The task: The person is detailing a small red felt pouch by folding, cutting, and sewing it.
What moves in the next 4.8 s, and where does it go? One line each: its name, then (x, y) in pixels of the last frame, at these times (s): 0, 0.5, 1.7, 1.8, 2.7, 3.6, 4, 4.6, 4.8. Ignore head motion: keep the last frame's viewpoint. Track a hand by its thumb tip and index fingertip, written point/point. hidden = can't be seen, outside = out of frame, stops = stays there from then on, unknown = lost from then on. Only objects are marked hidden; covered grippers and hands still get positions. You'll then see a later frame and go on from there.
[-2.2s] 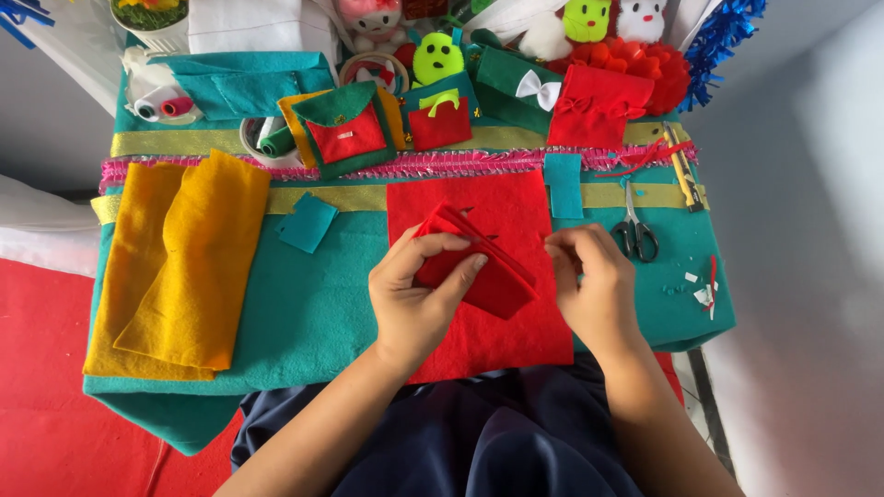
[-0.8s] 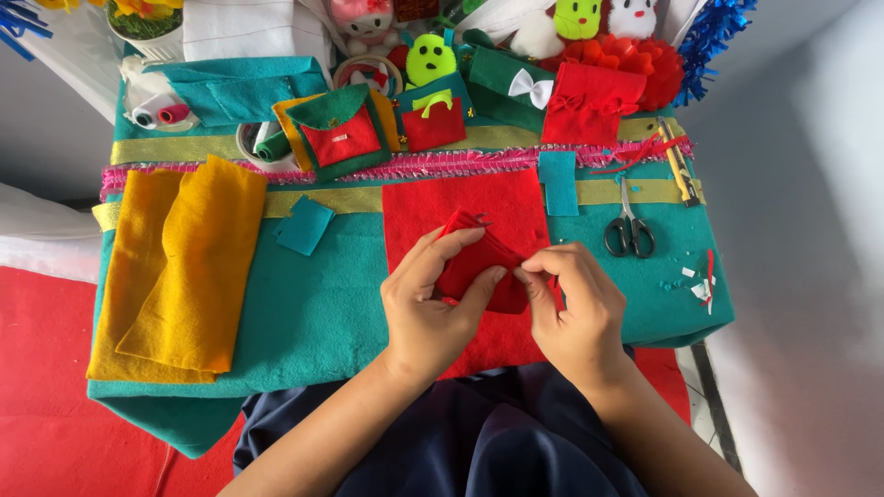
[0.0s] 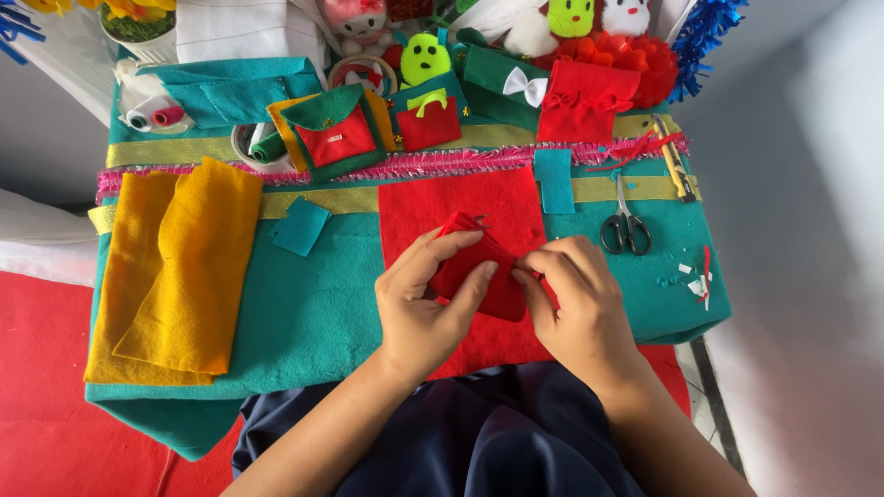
small red felt pouch: (482, 268) (487, 272) (500, 249) (493, 239) (510, 265) (502, 258) (484, 259) stops
left hand: (493, 265)/(478, 234) (489, 257)/(487, 238) (456, 289)/(466, 294) (447, 283)/(466, 290) (490, 299)/(487, 253) (477, 323)/(478, 262) (475, 280)/(448, 255) (462, 257)/(452, 232) (419, 239)/(417, 228)
right hand: (520, 263)/(521, 268) (524, 261)/(520, 272) (553, 254)/(556, 258) (566, 245)/(591, 223) (560, 279)/(580, 230) (495, 288)/(512, 239) (509, 287)/(499, 253) (474, 301)/(460, 274) (587, 267)/(576, 227)

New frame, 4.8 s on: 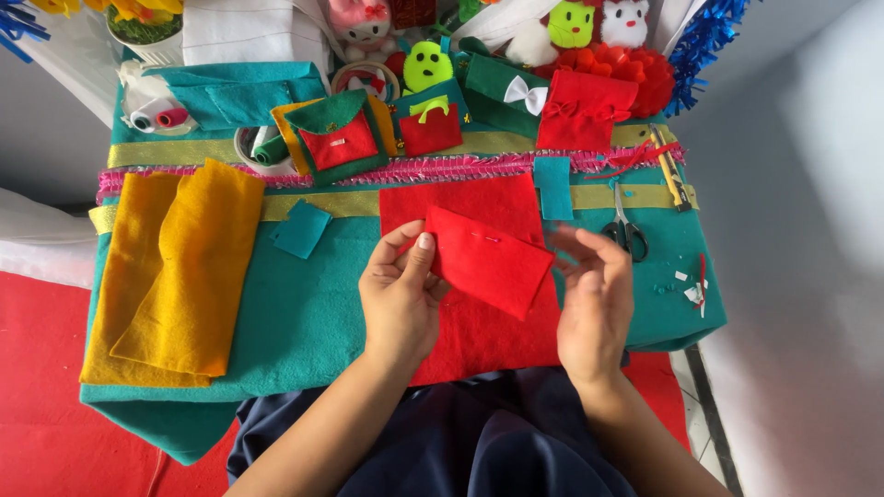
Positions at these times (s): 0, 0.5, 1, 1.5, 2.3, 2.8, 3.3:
small red felt pouch: (486, 261) (517, 286) (490, 278) (486, 265) (468, 243) stops
left hand: (423, 243)/(421, 232) (446, 272)/(447, 230) (478, 285)/(480, 276) (471, 288)/(487, 292) (460, 295)/(465, 268) (461, 284)/(468, 279) (466, 296)/(459, 288)
right hand: (589, 273)/(578, 233) (504, 290)/(505, 275) (519, 300)/(512, 274) (537, 300)/(524, 293) (493, 278)/(488, 281) (494, 283)/(489, 284) (504, 293)/(498, 296)

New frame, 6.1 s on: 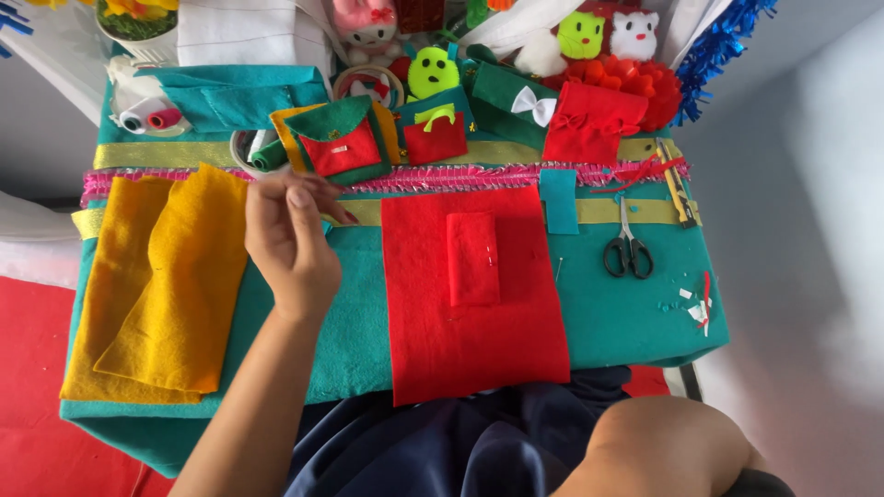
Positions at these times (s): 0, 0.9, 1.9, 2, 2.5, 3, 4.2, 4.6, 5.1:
sewing needle with thread: hidden (202, 31) (211, 25) (212, 38) (207, 22) (397, 209) (471, 283) (425, 267) (230, 223)
left hand: (286, 189)/(310, 191) (188, 46)/(196, 44) (186, 39)/(196, 37) (193, 41)/(198, 44) (190, 27)/(193, 37) (391, 214)/(391, 218) (486, 295)/(478, 296) (433, 281)/(429, 283) (247, 232)/(240, 230)

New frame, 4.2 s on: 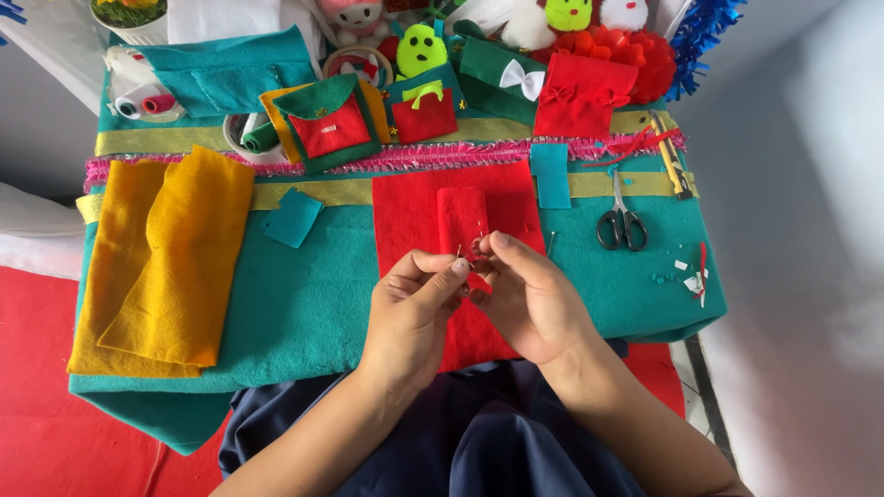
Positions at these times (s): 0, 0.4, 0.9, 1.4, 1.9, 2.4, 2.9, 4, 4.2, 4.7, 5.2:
sewing needle with thread: (459, 253) (414, 240) (221, 196) (233, 220) (242, 227) (221, 213) (428, 272) (537, 372) (540, 379) (540, 349) (550, 365)
left hand: (470, 260)/(463, 262) (421, 250)/(417, 253) (239, 205)/(232, 204) (243, 229)/(239, 225) (254, 232)/(244, 234) (231, 216)/(221, 223) (433, 279)/(419, 275) (533, 369)/(525, 365) (538, 376)/(533, 372) (536, 352)/(537, 347) (545, 367)/(542, 360)
right hand: (496, 235)/(480, 244) (600, 196)/(587, 202) (720, 192)/(728, 199) (795, 196)/(786, 200) (864, 204)/(855, 210) (676, 256)/(665, 248) (638, 270)/(623, 264) (539, 287)/(527, 287) (563, 268)/(550, 271) (521, 306)/(510, 302) (549, 288)/(537, 291)

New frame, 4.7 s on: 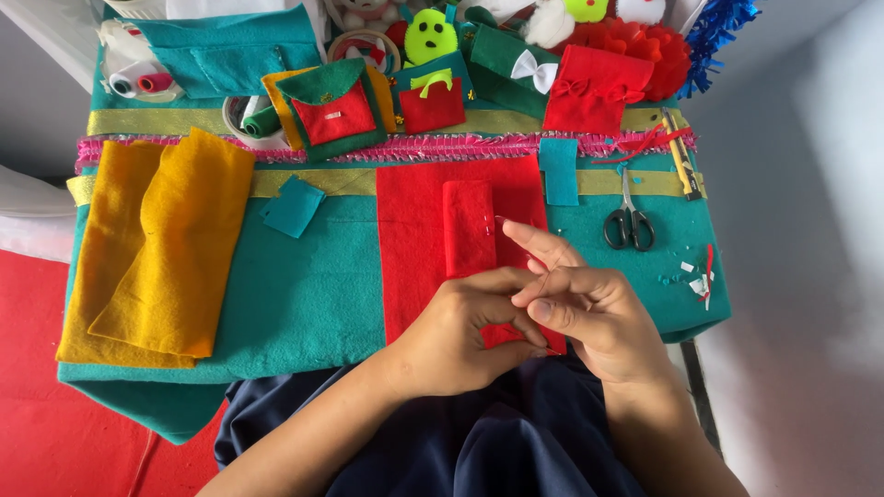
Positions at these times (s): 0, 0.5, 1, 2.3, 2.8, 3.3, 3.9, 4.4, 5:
sewing needle with thread: (550, 351) (559, 367) (560, 343) (560, 362) (527, 290) (551, 323) (548, 328) (542, 322) (541, 324)
left hand: (545, 353)/(547, 348) (553, 368)/(551, 362) (555, 343)/(550, 335) (550, 362)/(552, 357) (524, 302)/(515, 295) (546, 343)/(506, 324) (546, 341)/(495, 320) (543, 343)/(484, 317) (545, 342)/(486, 319)
right hand: (532, 306)/(520, 301) (562, 288)/(547, 291) (561, 298)/(546, 295) (564, 313)/(548, 313) (571, 307)/(569, 294) (563, 325)/(561, 325) (569, 324)/(559, 324) stops

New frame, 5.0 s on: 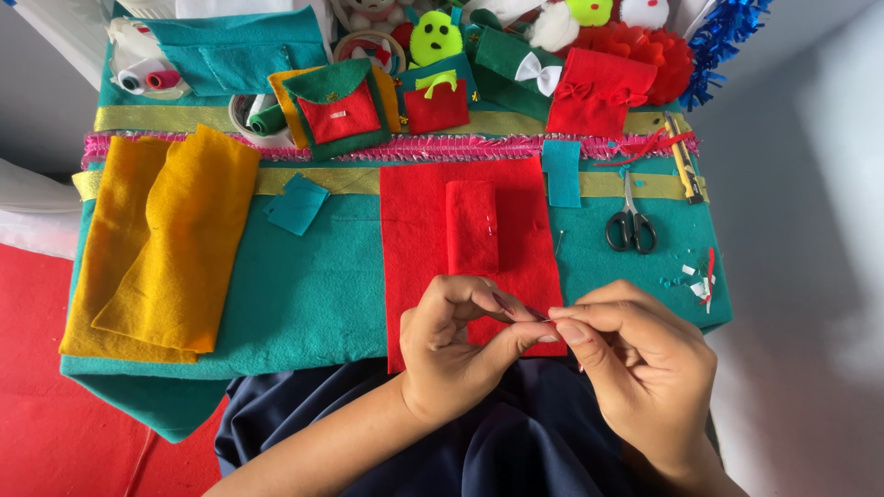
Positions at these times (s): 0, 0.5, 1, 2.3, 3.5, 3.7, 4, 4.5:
left hand: (548, 338)/(490, 314) (550, 325)/(508, 315) (533, 347)/(543, 344) (544, 326)/(538, 323) (514, 315)/(536, 315) (511, 317)/(535, 315) stops

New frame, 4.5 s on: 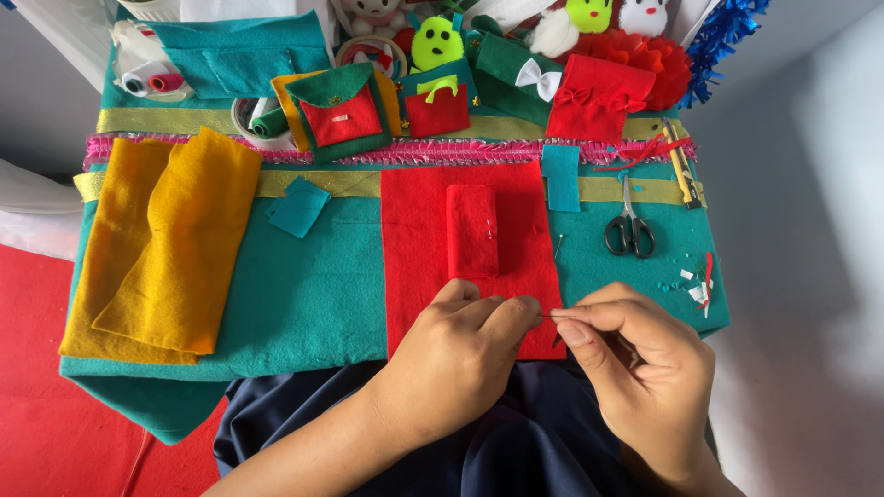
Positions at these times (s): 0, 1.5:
left hand: (508, 312)/(531, 315) (534, 328)/(546, 349)
right hand: (565, 320)/(559, 327) (688, 465)/(690, 452)

